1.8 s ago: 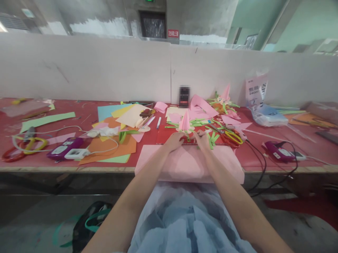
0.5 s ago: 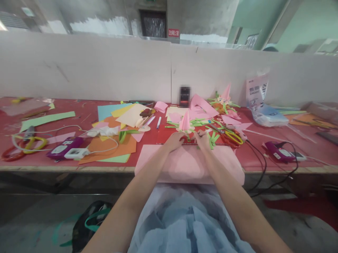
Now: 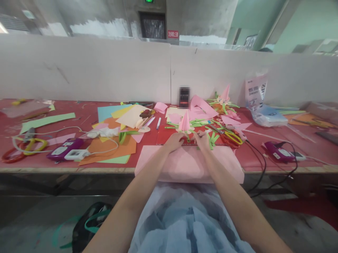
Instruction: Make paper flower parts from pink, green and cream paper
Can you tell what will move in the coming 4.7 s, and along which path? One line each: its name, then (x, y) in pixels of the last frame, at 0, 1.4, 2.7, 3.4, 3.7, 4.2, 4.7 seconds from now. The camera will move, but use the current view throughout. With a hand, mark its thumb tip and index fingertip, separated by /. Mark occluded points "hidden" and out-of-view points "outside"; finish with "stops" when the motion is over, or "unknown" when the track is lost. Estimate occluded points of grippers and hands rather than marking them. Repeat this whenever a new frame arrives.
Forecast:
slim white pen: (204, 132) (199, 138) (198, 140) (200, 139) (198, 139) (206, 135) (206, 135)
left hand: (182, 140)/(188, 138) (175, 134)/(180, 132) (175, 136)/(181, 134) (174, 135)/(180, 133) (181, 134)/(185, 133) (180, 139)/(186, 132) (179, 139)/(187, 133)
right hand: (195, 134)/(197, 139) (196, 134)/(196, 132) (193, 133)/(192, 130) (197, 133)/(195, 132) (196, 134)/(194, 133) (197, 129)/(197, 131) (194, 131)/(195, 135)

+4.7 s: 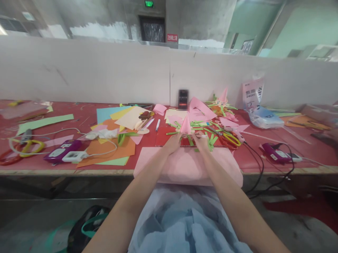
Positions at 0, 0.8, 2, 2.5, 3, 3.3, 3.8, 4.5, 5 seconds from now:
slim white pen: (204, 136) (204, 136) (198, 140) (200, 137) (193, 138) (196, 137) (205, 135) stops
left hand: (178, 141)/(186, 135) (179, 140)/(186, 135) (170, 140)/(178, 138) (177, 138)/(182, 138) (178, 137)/(181, 134) (178, 140)/(185, 137) (177, 141)/(186, 141) stops
right hand: (193, 133)/(194, 137) (194, 132)/(196, 136) (199, 139)/(196, 134) (199, 133)/(197, 129) (194, 137)/(193, 134) (195, 134)/(192, 131) (192, 132)/(193, 136) (192, 133)/(194, 138) (195, 132)/(195, 135)

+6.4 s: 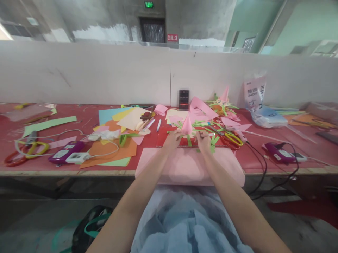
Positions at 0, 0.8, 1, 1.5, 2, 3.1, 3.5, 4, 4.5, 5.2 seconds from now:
slim white pen: (207, 135) (196, 139) (197, 140) (197, 139) (202, 135) (203, 133) (208, 133) (206, 133) (204, 133) (202, 134)
left hand: (178, 137)/(184, 135) (169, 135)/(170, 135) (167, 135)/(170, 133) (179, 137)/(182, 136) (181, 139)/(188, 139) (179, 141)/(188, 142) (183, 141)/(188, 139) (183, 141)/(188, 136) (181, 140)/(188, 140) (180, 140)/(188, 141)
right hand: (197, 132)/(196, 136) (192, 135)/(190, 135) (192, 135)/(190, 134) (191, 135)/(190, 134) (198, 130)/(195, 133) (193, 136)/(196, 140) (196, 133)/(198, 138) (194, 134)/(197, 139) stops

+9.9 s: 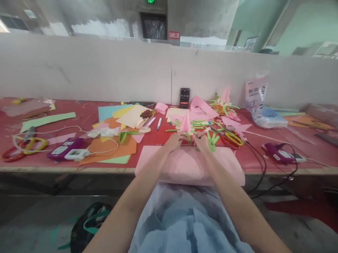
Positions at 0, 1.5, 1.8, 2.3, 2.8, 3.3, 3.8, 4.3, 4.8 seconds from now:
slim white pen: (203, 131) (203, 132) (204, 132) (204, 132) (210, 132) (214, 137) (216, 135) (215, 136) (212, 133)
left hand: (179, 140)/(189, 141) (179, 140)/(188, 141) (179, 140)/(188, 141) (179, 140)/(188, 141) (181, 117)/(181, 114) (186, 112)/(186, 114) (185, 113)/(185, 116) (186, 115)/(186, 113) (173, 128)/(176, 130)
right hand: (193, 136)/(196, 139) (193, 135)/(196, 139) (194, 135)/(197, 139) (194, 135)/(198, 139) (199, 132)/(199, 137) (209, 128)/(206, 132) (213, 129)/(209, 131) (210, 129)/(207, 131) (206, 129)/(201, 133)

